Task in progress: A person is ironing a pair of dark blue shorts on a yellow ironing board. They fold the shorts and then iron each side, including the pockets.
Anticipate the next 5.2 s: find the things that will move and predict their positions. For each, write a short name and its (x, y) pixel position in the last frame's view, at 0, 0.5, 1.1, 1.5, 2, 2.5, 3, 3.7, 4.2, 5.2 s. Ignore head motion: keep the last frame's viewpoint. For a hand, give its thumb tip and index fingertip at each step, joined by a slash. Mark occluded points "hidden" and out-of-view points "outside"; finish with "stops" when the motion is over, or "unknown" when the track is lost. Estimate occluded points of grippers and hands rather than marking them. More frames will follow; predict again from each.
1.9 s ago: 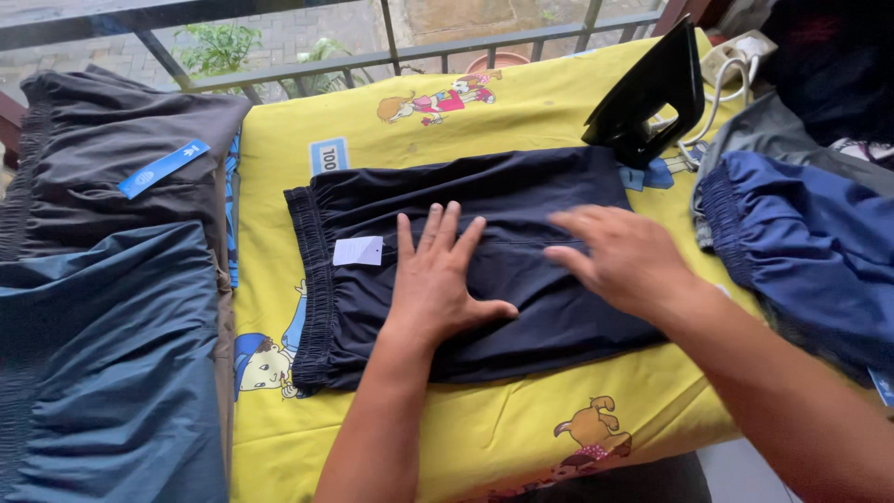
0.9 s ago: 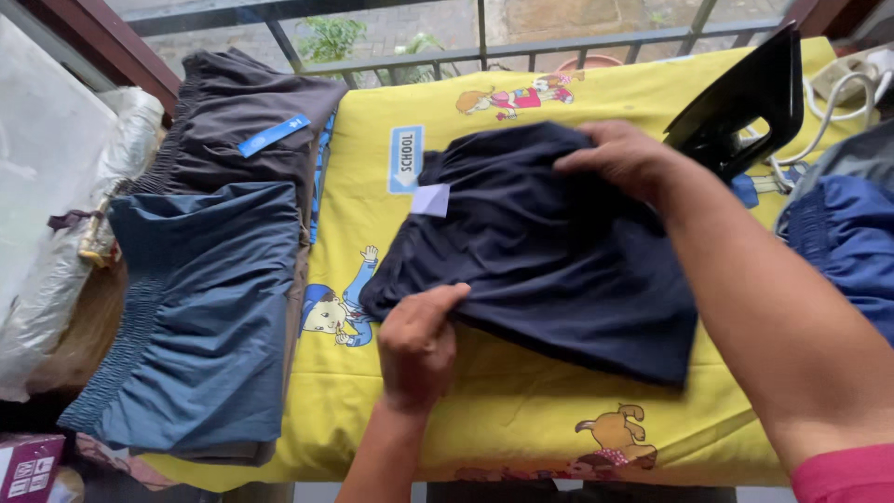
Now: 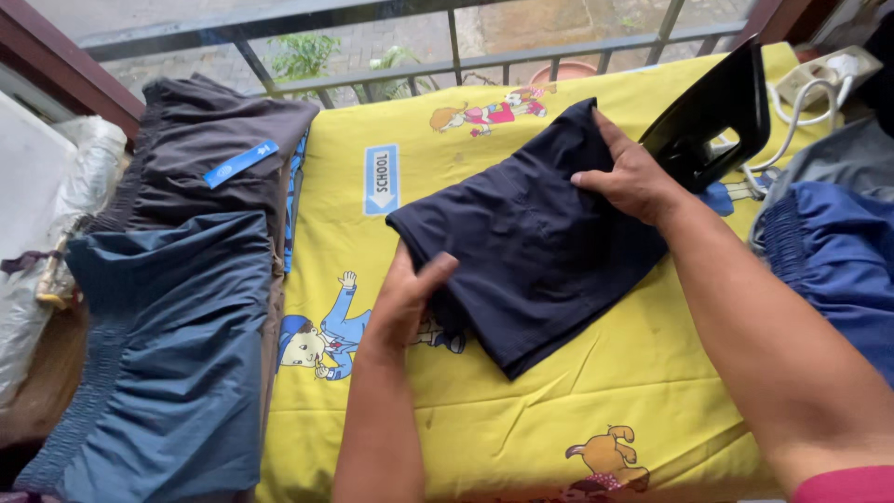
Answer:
dark navy shorts with white tag: (528, 240) (531, 260) (525, 241) (512, 232) (495, 229) (497, 246) stops
left hand: (454, 256)/(438, 219) (412, 241)/(394, 237) (397, 200)/(401, 215) (416, 208)/(369, 181) (418, 234)/(393, 237) (431, 220)/(383, 171) (480, 257)/(435, 194) (496, 278)/(450, 205) (476, 209)/(438, 179) (517, 252)/(461, 195)
right hand: (573, 175)/(587, 107) (582, 199)/(576, 186) (595, 149)/(594, 161) (579, 177)/(611, 126) (560, 208)/(570, 206) (612, 204)/(628, 168) (510, 231)/(532, 181) (517, 268)/(535, 209) (484, 192)/(513, 165) (717, 130)/(741, 127)

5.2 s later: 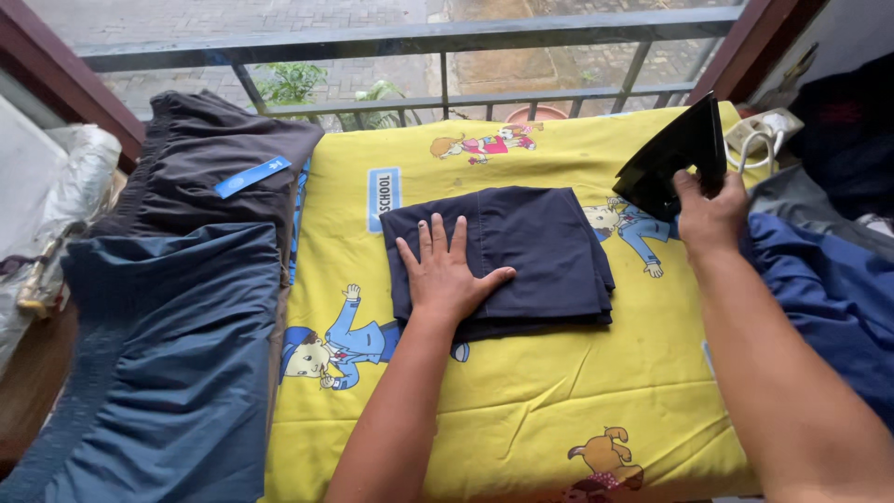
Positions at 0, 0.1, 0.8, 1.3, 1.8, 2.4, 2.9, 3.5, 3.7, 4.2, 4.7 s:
black clothes iron: (677, 161) (664, 151) (533, 246) (561, 250) (565, 232) (512, 277) (450, 238) (412, 285) (431, 306) (498, 274) (571, 244)
left hand: (514, 270)/(459, 217) (514, 270)/(459, 217) (488, 271)/(448, 229) (491, 269)/(447, 227) (491, 270)/(447, 227) (473, 246)/(437, 215) (347, 232)/(342, 223) (306, 224)/(316, 207) (361, 217)/(374, 194) (453, 254)/(439, 224) (478, 275)/(438, 230)
right hand: (680, 171)/(699, 169) (672, 150)/(693, 163) (508, 202)/(545, 199) (534, 204)/(572, 209) (545, 181)/(585, 181) (501, 227)/(532, 228) (425, 207)/(456, 198) (389, 272)/(410, 264) (406, 303)/(427, 286) (480, 246)/(520, 238) (552, 196)/(593, 199)

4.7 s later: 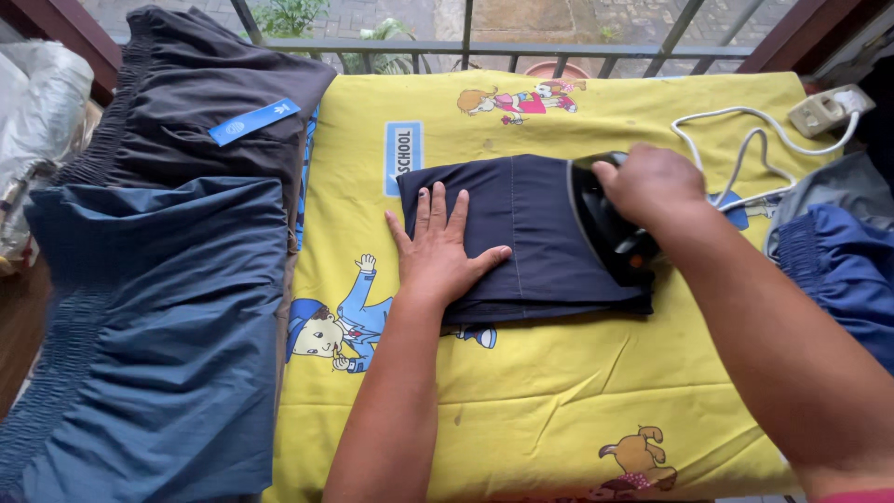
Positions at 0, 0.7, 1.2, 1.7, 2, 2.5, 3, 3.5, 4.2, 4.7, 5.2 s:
dark navy shorts with white tag: (525, 238) (526, 237) (535, 214) (547, 249) (536, 266) (537, 244) stops
black clothes iron: (615, 221) (720, 200) (720, 200) (720, 200) (720, 200) (720, 200) (720, 200) (703, 201) (589, 231) (623, 222) (629, 276)
left hand: (508, 249)/(463, 196) (426, 188)/(381, 156) (429, 170)/(423, 157) (425, 288)/(462, 229) (435, 218)/(396, 212) (446, 196)/(429, 179) (521, 247)/(484, 191) (544, 250)/(503, 181) (548, 269)/(501, 197) stops
right hand: (594, 164)/(636, 171) (632, 160)/(628, 123) (624, 156)/(624, 145) (662, 275)/(643, 271) (677, 287)/(643, 263) (610, 183)/(640, 142) (554, 209)/(567, 170) (693, 169)/(735, 151) (572, 185)/(580, 155) (618, 179)/(623, 148) (620, 235)/(624, 198)

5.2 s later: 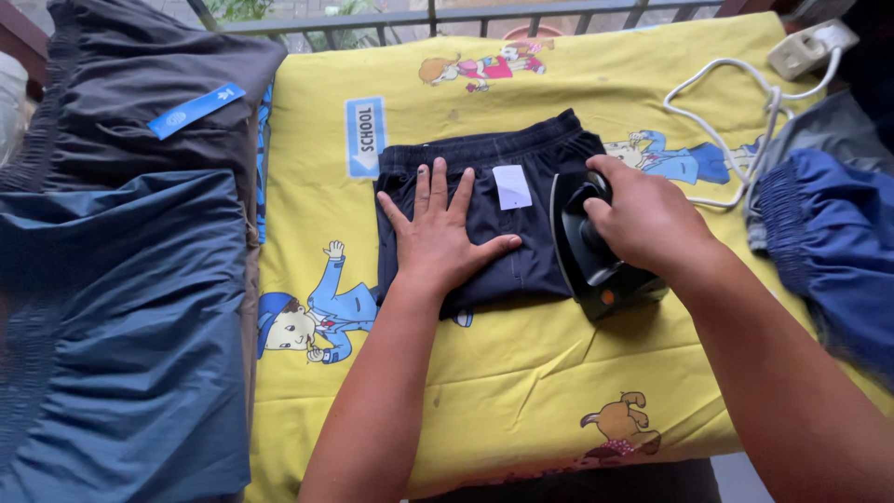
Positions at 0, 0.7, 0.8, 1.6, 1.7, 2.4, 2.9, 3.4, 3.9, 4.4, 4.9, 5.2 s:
dark navy shorts with white tag: (503, 217) (503, 217) (503, 217) (503, 217) (503, 217) (503, 217) (503, 217) (503, 217) (503, 217) (511, 223) (482, 230) (410, 266)
black clothes iron: (601, 245) (582, 221) (575, 218) (484, 234) (479, 224) (431, 236) (466, 288) (583, 223) (660, 82) (669, 139) (669, 139) hidden
left hand: (519, 240)/(470, 172) (474, 213)/(434, 164) (474, 212)/(434, 164) (346, 164)/(353, 155) (349, 162)/(356, 154) (262, 165)/(274, 145) (425, 180)/(436, 155) (471, 220)/(442, 174) (410, 205)/(343, 171) (393, 192)/(372, 158) (353, 240)/(326, 201) (299, 357)/(303, 336)
right hand: (591, 202)/(595, 164) (572, 178)/(568, 143) (553, 179)/(556, 143) (456, 202)/(461, 160) (442, 173)/(451, 137) (380, 205)/(373, 169) (470, 290)/(432, 262) (593, 190)/(585, 148) (700, 74)/(729, 49) (643, 223)/(674, 208) (522, 158)/(539, 157) (449, 144)/(449, 138)

